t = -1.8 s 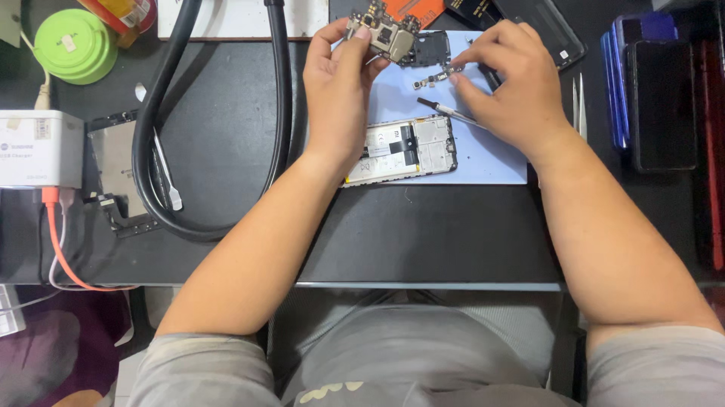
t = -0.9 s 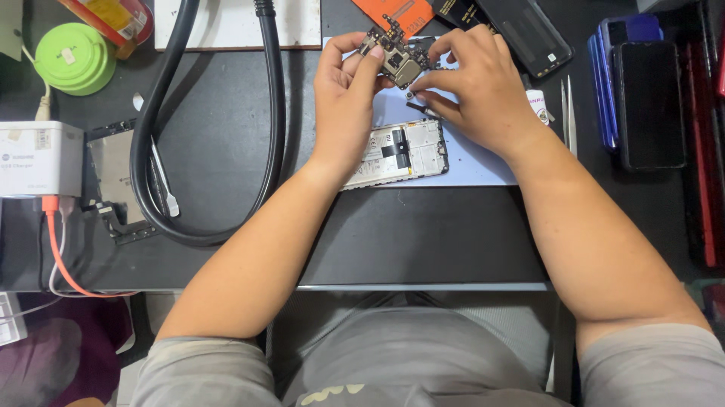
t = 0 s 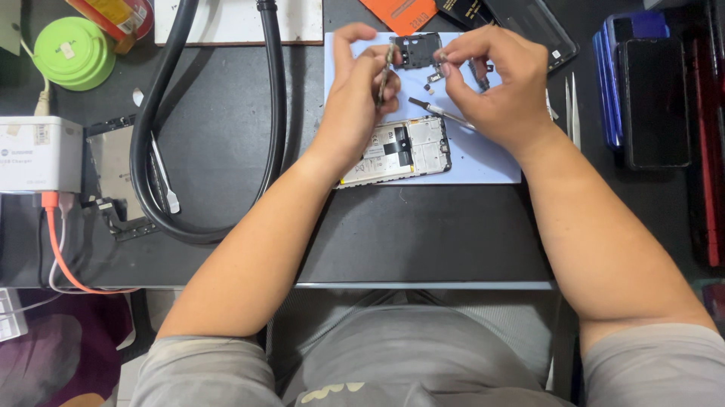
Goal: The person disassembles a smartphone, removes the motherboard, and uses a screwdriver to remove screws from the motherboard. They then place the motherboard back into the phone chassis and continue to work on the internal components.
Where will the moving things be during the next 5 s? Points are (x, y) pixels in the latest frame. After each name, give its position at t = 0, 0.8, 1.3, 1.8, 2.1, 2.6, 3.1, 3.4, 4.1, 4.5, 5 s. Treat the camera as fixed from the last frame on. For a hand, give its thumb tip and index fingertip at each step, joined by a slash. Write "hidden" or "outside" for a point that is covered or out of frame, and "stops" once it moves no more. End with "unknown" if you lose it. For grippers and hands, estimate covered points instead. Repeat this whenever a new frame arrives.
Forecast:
phone motherboard: (385, 74) (411, 59) (411, 66) (415, 72) (418, 72) (422, 76) (430, 80) (426, 80) (424, 78) (425, 80) (432, 82)
left hand: (379, 61)/(374, 36) (416, 63)/(412, 49) (425, 72)/(425, 48) (429, 79)/(430, 59) (430, 80)/(430, 63) (435, 82)/(435, 63) (437, 90)/(438, 72) (437, 87)/(436, 68) (433, 83)/(432, 67) (434, 87)/(432, 70) (437, 90)/(437, 72)
right hand: (447, 62)/(457, 59) (459, 57)/(466, 47) (451, 66)/(469, 47) (445, 68)/(477, 36) (447, 73)/(467, 30) (448, 74)/(461, 30) (452, 77)/(451, 68) (450, 78)/(449, 63) (452, 76)/(469, 57) (454, 77)/(499, 1) (461, 81)/outside

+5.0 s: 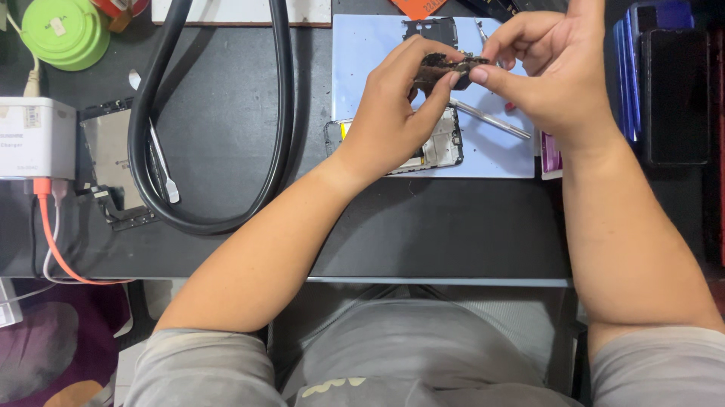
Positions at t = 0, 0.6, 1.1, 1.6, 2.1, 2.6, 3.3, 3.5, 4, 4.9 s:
phone motherboard: (447, 70) (448, 72) (449, 75) (451, 58) (435, 52) (390, 10) (430, 38) (432, 41) (437, 44) (433, 68)
tiny camera module: hidden hidden hidden hidden (444, 75) (442, 73) (475, 41) (478, 38) (474, 44) (454, 51)
left hand: (453, 78)/(454, 59) (455, 80)/(459, 59) (457, 84)/(462, 62) (461, 85)/(448, 43) (425, 70)/(437, 37) (412, 35)/(383, 1) (439, 60)/(428, 23) (441, 64)/(430, 26) (443, 66)/(441, 23) (446, 56)/(440, 46)
right hand: (478, 69)/outside (473, 72)/outside (474, 73)/outside (474, 67)/(528, 18) (469, 62)/(506, 37) (450, 87)/(440, 72) (475, 48)/(480, 29) (477, 45)/(492, 27) (476, 56)/(489, 34) (448, 67)/(465, 41)

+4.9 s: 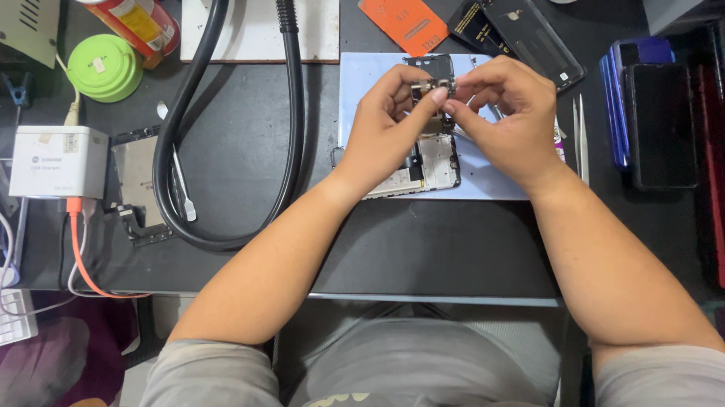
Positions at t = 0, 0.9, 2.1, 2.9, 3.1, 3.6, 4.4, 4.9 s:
phone motherboard: (432, 105) (435, 105) (464, 109) (466, 109) (465, 109) (470, 107) (470, 104) (471, 101)
left hand: (443, 95)/(437, 86) (445, 97)/(433, 88) (447, 103)/(456, 87) (442, 109)/(443, 94) (440, 109)/(441, 98) (442, 109)/(446, 95) (442, 109)/(451, 93) (430, 119)/(449, 93)
right hand: (445, 104)/(459, 82) (444, 107)/(454, 91) (453, 101)/(449, 92) (455, 106)/(451, 96) (456, 104)/(451, 94) stops

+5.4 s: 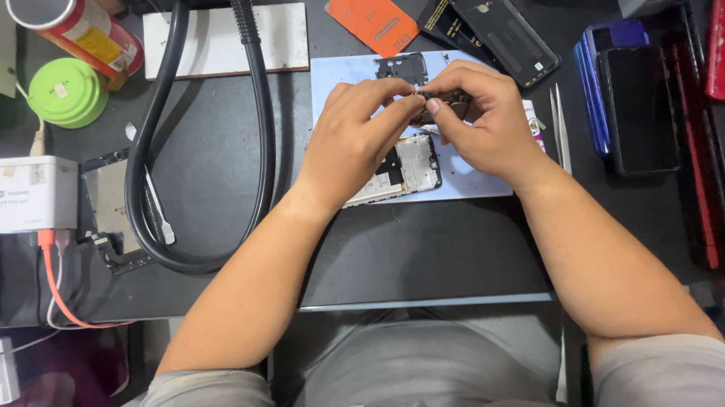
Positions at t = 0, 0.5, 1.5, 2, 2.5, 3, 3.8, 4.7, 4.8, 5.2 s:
phone motherboard: (444, 106) (443, 94) (474, 48) (474, 40) (480, 25) (474, 22) (433, 104) (433, 75) (425, 69) (425, 63)
phone chassis with battery: (391, 172) (391, 172) (395, 166) (400, 168) (373, 95) (387, 116) (399, 119) (397, 113) stops
left hand: (407, 122)/(419, 100) (421, 111)/(412, 77) (402, 213)/(383, 130) (401, 207)/(402, 142) (338, 60)/(381, 63) (377, 83)/(389, 64) (398, 104)/(409, 79) (406, 100)/(409, 62) (409, 98)/(404, 61) (401, 89)/(407, 62)
right hand: (430, 104)/(423, 97) (436, 93)/(432, 87) (480, 59)/(495, 32) (478, 55)/(493, 27) (486, 41)/(501, 23) (486, 47)/(502, 17) (464, 75)/(433, 88) (447, 81)/(447, 69) (445, 77)/(446, 66) (445, 74)/(456, 30)

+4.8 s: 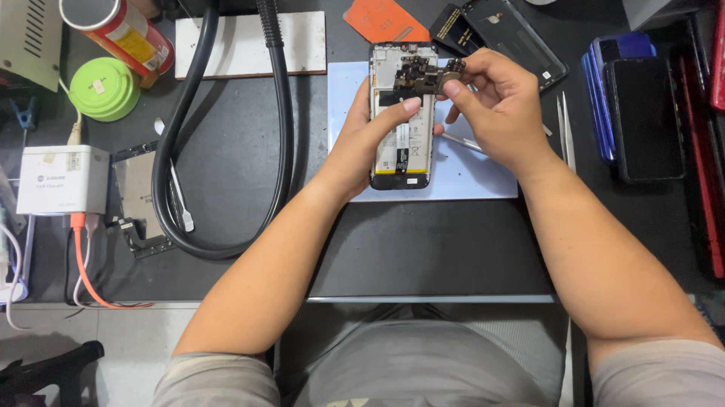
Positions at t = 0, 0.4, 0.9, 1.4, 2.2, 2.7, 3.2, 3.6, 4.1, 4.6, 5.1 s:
phone motherboard: (429, 78) (429, 72) (421, 69) (417, 68) (424, 71) (421, 76) (425, 76) (425, 75) (424, 80) stops
phone chassis with battery: (402, 118) (404, 119) (408, 121) (406, 123) (411, 122) (409, 123) (411, 125) (412, 129) stops
left hand: (412, 101)/(410, 71) (406, 95)/(413, 72) (407, 92)/(417, 74) (401, 90)/(415, 75) (411, 101)/(417, 67) (409, 96)/(423, 72) (403, 94)/(423, 72) (400, 95)/(422, 74) (386, 84)/(433, 84) (397, 87)/(425, 82) (387, 85)/(419, 83)
right hand: (448, 85)/(449, 75) (447, 83)/(457, 43) (440, 87)/(448, 55) (436, 86)/(443, 58) (445, 85)/(452, 55) (443, 92)/(448, 54) (444, 90)/(451, 54) (454, 82)/(453, 52) (450, 83)/(447, 80) (449, 81)/(447, 84) (449, 85)/(441, 82)

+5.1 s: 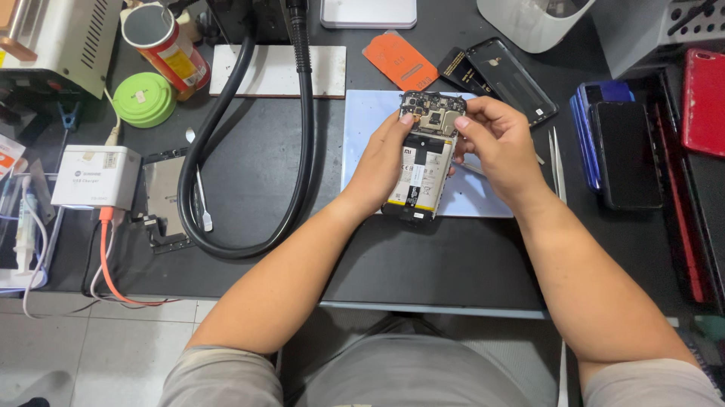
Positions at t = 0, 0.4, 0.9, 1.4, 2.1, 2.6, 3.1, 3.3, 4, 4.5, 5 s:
phone motherboard: (433, 114) (435, 117) (447, 136) (436, 116) (390, 87) (387, 83) (410, 78) (458, 75) (503, 47) (497, 49) (544, 38)
phone chassis with battery: (423, 158) (423, 160) (432, 176) (430, 160) (407, 129) (407, 123) (430, 109) (480, 106) (520, 84) (513, 85) (553, 79)
silver craft knife: (471, 171) (471, 171) (471, 171) (471, 171) (471, 171) (471, 171) (471, 171) (471, 171) (471, 171) (489, 155) (524, 206)
left hand: (407, 115)/(433, 117) (406, 113)/(433, 122) (425, 132)/(446, 139) (409, 117)/(433, 125) (367, 105)/(396, 100) (364, 103)/(394, 94) (391, 101)/(413, 101) (383, 95)/(384, 79) (437, 179)/(441, 176) (447, 168)/(459, 148) (477, 235)/(482, 216)
right hand: (459, 120)/(451, 118) (458, 123)/(455, 122) (454, 122)/(445, 116) (449, 128)/(455, 107) (460, 115)/(488, 82) (464, 109)/(461, 96) (426, 158)/(459, 88) (464, 157)/(509, 91) (494, 128)/(546, 74) (489, 124)/(546, 74) (518, 116)/(583, 66)

